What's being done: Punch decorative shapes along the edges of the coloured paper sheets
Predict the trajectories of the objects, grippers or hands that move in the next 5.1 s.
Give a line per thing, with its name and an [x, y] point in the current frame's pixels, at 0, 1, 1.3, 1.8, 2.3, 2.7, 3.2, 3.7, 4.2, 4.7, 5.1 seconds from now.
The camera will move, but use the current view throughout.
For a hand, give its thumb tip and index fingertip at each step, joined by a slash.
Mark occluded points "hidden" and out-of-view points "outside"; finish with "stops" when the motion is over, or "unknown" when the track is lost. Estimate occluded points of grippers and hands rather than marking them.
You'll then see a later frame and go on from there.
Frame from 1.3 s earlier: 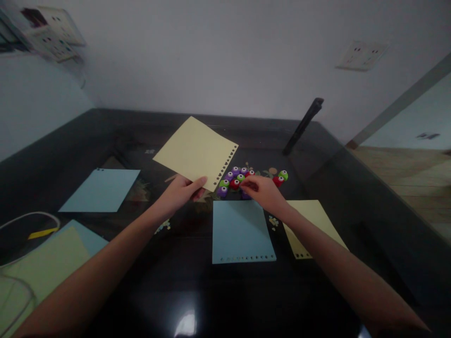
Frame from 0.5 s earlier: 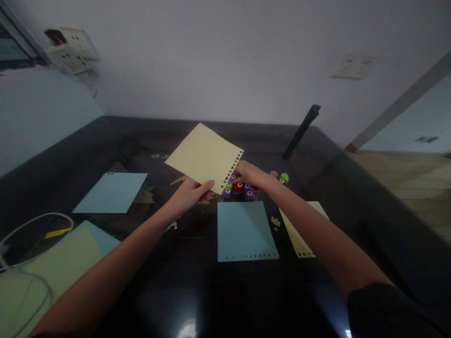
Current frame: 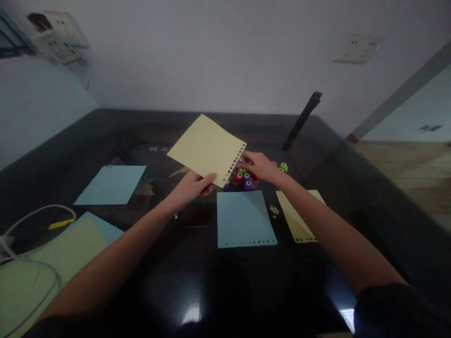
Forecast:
yellow paper sheet with punched edge: [207, 150] [258, 168] [258, 167] [259, 167] [262, 169] stops
purple craft punch: [240, 163] [290, 210] [287, 212] [286, 212] stops
left hand: [216, 175]/[211, 189] [266, 201]/[260, 216] [268, 203]/[260, 219] [268, 204]/[259, 220] [272, 210]/[265, 222] [271, 208]/[264, 224] [269, 209]/[264, 223] [269, 209]/[266, 221] [270, 210]/[267, 220] [270, 210]/[268, 220] [270, 210]/[265, 224]
right hand: [238, 166]/[234, 161] [289, 217]/[284, 207] [286, 218]/[279, 206] [287, 219]/[280, 209] [284, 221]/[282, 213] [286, 218]/[283, 211] [285, 221]/[282, 212] [285, 221]/[280, 210] [284, 223]/[281, 213] stops

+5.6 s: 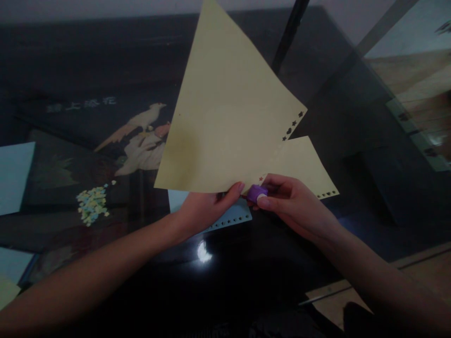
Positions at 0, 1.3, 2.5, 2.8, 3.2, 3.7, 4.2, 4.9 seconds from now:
yellow paper sheet with punched edge: [225, 113] [226, 112] [227, 112] [227, 114] [231, 114] [228, 110] [214, 110] [210, 115]
purple craft punch: [257, 194] [258, 195] [259, 195] [259, 194] [261, 192] [260, 188] [267, 187] [272, 193]
left hand: [240, 185]/[243, 189] [241, 184]/[242, 191] [241, 186]/[246, 186] [243, 188]/[246, 194] [247, 188]/[251, 191] [245, 180]/[245, 190] [236, 171]/[230, 191] [238, 166]/[247, 185]
right hand: [254, 202]/[255, 191] [255, 205]/[256, 191] [255, 203]/[255, 193] [254, 204]/[253, 192] [256, 201]/[258, 193] [256, 197]/[254, 181] [268, 193]/[255, 169] [266, 206]/[257, 162]

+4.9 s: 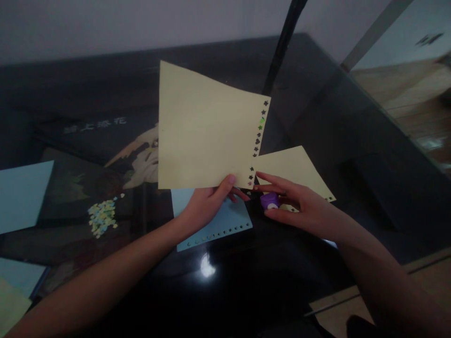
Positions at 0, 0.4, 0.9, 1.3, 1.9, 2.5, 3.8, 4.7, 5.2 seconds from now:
yellow paper sheet with punched edge: [210, 132] [219, 135] [217, 135] [217, 136] [212, 134] [211, 133] [198, 121] [226, 139] [233, 146]
purple craft punch: [270, 201] [267, 202] [267, 202] [267, 201] [273, 195] [271, 197] [275, 139] hidden hidden
left hand: [237, 176]/[246, 194] [240, 178]/[251, 187] [239, 178]/[251, 191] [238, 178]/[249, 192] [235, 175]/[247, 188] [235, 176]/[246, 195] [212, 158]/[217, 160] [217, 173]/[220, 176] [200, 150]/[204, 154]
right hand: [265, 214]/[255, 172] [261, 212]/[258, 166] [260, 211]/[257, 166] [259, 211]/[256, 167] [265, 203]/[260, 167] [263, 205]/[257, 174] [268, 143]/[267, 137] [272, 119]/[266, 122] [261, 142]/[267, 138]

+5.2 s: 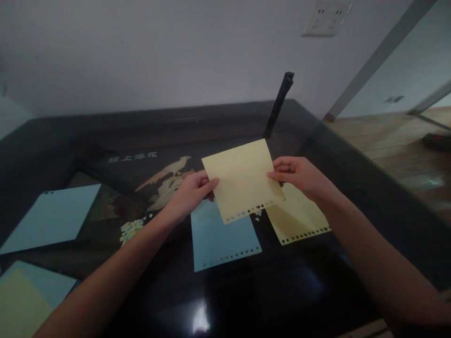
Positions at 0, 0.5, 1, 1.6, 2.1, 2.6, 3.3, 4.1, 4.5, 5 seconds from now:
yellow paper sheet with punched edge: [245, 179] [262, 193] [303, 207] [297, 211] stops
blue paper sheet with punched edge: [223, 237] [223, 237] [223, 237] [223, 237] [223, 237] [223, 237] [223, 237] [223, 237] [223, 237] [222, 228]
left hand: [220, 181]/[222, 184] [226, 178]/[227, 166] [267, 187]/[271, 183] [263, 192]/[267, 189] [262, 192]/[266, 189] [262, 192]/[265, 190] [262, 192]/[266, 188] [208, 203]/[209, 200] [202, 214]/[201, 197] [200, 213]/[200, 201]
right hand: [266, 177]/[270, 175] [278, 181]/[280, 179] [316, 193]/[316, 186] [308, 198]/[307, 190] [306, 199]/[306, 191] [307, 200]/[305, 189] [308, 200]/[306, 190] [259, 201]/[255, 193] [238, 204]/[236, 188] [241, 197]/[242, 200]

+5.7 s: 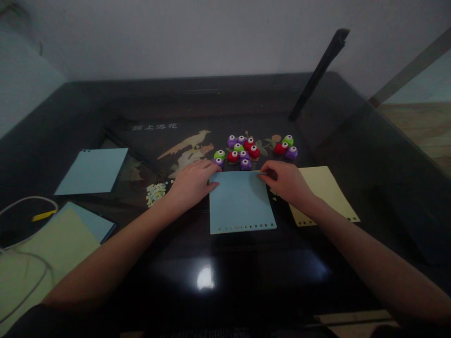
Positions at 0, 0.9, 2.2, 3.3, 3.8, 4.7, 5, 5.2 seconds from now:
blue paper sheet with punched edge: [241, 201] [248, 209] [315, 178] [330, 172] [343, 164] stops
red craft punch: [233, 157] [233, 157] [233, 157] [261, 169] [274, 182] [271, 187] stops
left hand: [217, 182]/[220, 174] [218, 167]/[218, 166] [214, 159]/[216, 163] [269, 174]/[270, 163] [282, 187]/[281, 181] [280, 196]/[276, 184] stops
right hand: [261, 175]/[262, 177] [274, 189]/[270, 179] [322, 185]/[315, 182] [335, 184]/[331, 176] [335, 184]/[340, 179] [336, 187]/[343, 197] stops

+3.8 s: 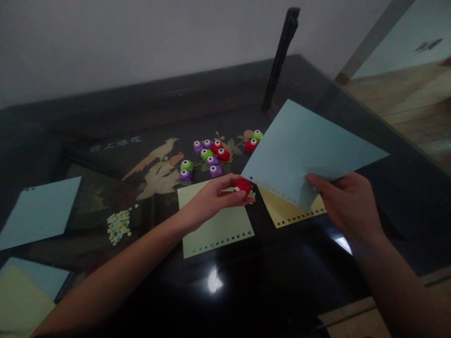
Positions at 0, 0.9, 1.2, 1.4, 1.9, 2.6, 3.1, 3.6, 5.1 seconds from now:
blue paper sheet with punched edge: [307, 156] [310, 151] [311, 151] [312, 151] [302, 162] [299, 165] stops
left hand: [249, 193]/[251, 184] [250, 203]/[248, 188] [249, 201]/[245, 187] [249, 202]/[246, 187] [250, 201]/[245, 188] [248, 196]/[247, 190] stops
right hand: [305, 177]/[311, 170] [308, 180]/[316, 189] [308, 180]/[317, 189] [308, 181]/[317, 189] [304, 184]/[321, 202] [302, 185]/[320, 205] [303, 185]/[315, 199] [301, 185]/[309, 192] [302, 185]/[314, 198]

